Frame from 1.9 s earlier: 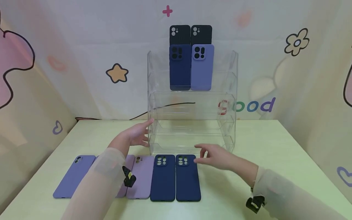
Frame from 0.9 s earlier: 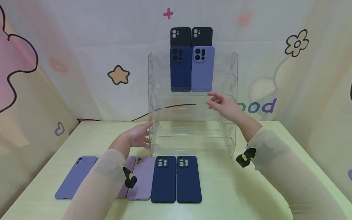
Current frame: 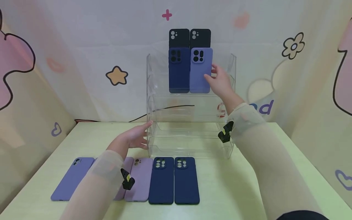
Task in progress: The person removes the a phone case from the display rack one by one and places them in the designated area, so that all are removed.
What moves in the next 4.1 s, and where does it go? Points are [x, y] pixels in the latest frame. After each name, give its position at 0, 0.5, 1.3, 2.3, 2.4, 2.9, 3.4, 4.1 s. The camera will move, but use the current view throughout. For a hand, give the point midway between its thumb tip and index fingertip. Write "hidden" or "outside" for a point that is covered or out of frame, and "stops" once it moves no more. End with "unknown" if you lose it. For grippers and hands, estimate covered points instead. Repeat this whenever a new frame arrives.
lavender phone case: [201, 70] [200, 68] [206, 72] [209, 94] [209, 96] [208, 110] [206, 123] [206, 139]
right hand: [209, 72] [208, 71] [213, 73] [216, 95] [217, 96] [215, 109] [213, 121] [213, 135]

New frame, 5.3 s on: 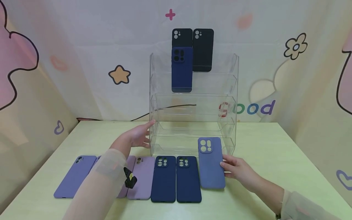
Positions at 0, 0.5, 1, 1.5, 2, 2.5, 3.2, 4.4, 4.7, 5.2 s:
lavender phone case: [211, 163] [213, 172] [213, 177] stops
right hand: [218, 156] [218, 163] [218, 169] [217, 168] [217, 166] [216, 166] [209, 131] [199, 92] [196, 83] [193, 76]

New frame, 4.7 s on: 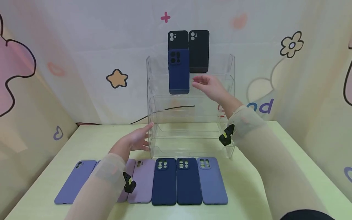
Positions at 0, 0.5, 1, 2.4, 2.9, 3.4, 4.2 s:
navy blue phone case: [179, 71] [179, 71] [184, 64] [220, 127] [230, 146] [241, 164] [239, 180]
right hand: [193, 84] [190, 77] [193, 73] [228, 129] [238, 145] [247, 162] [245, 176]

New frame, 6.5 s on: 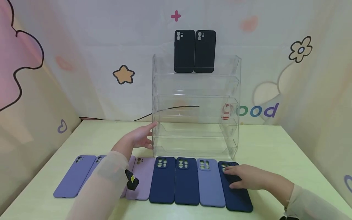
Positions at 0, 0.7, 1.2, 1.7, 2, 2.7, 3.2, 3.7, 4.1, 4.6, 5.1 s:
black phone case: [205, 51] [205, 51] [205, 51] [205, 51] [205, 51] [206, 50] [210, 43] [220, 66] [231, 90] [247, 113] [261, 139]
right hand: [225, 173] [218, 155] [212, 100] [215, 69] [216, 52] [213, 56] [216, 53] [227, 74] [236, 94] [252, 116] [267, 140]

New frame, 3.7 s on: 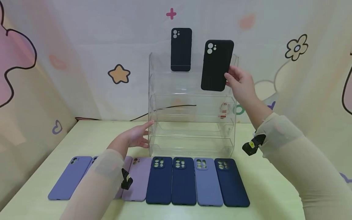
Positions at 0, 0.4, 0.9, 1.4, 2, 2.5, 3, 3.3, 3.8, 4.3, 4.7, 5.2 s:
black phone case: [217, 65] [227, 89] [243, 113] [258, 138] [261, 162] [260, 181] [258, 184] [254, 183] stops
right hand: [223, 73] [233, 93] [249, 115] [263, 138] [266, 161] [263, 175] [258, 179] [257, 180] [251, 163] [234, 149] [221, 119] [210, 84]

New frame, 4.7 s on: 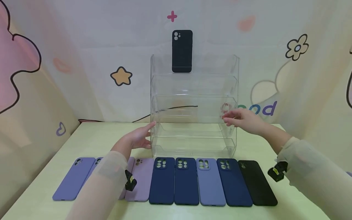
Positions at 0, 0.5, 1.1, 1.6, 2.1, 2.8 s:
black phone case: [182, 51] [182, 51] [182, 51] [181, 52] [184, 46] [215, 61]
right hand: [223, 119] [211, 85] [199, 64] [191, 61] [193, 57] [221, 73]

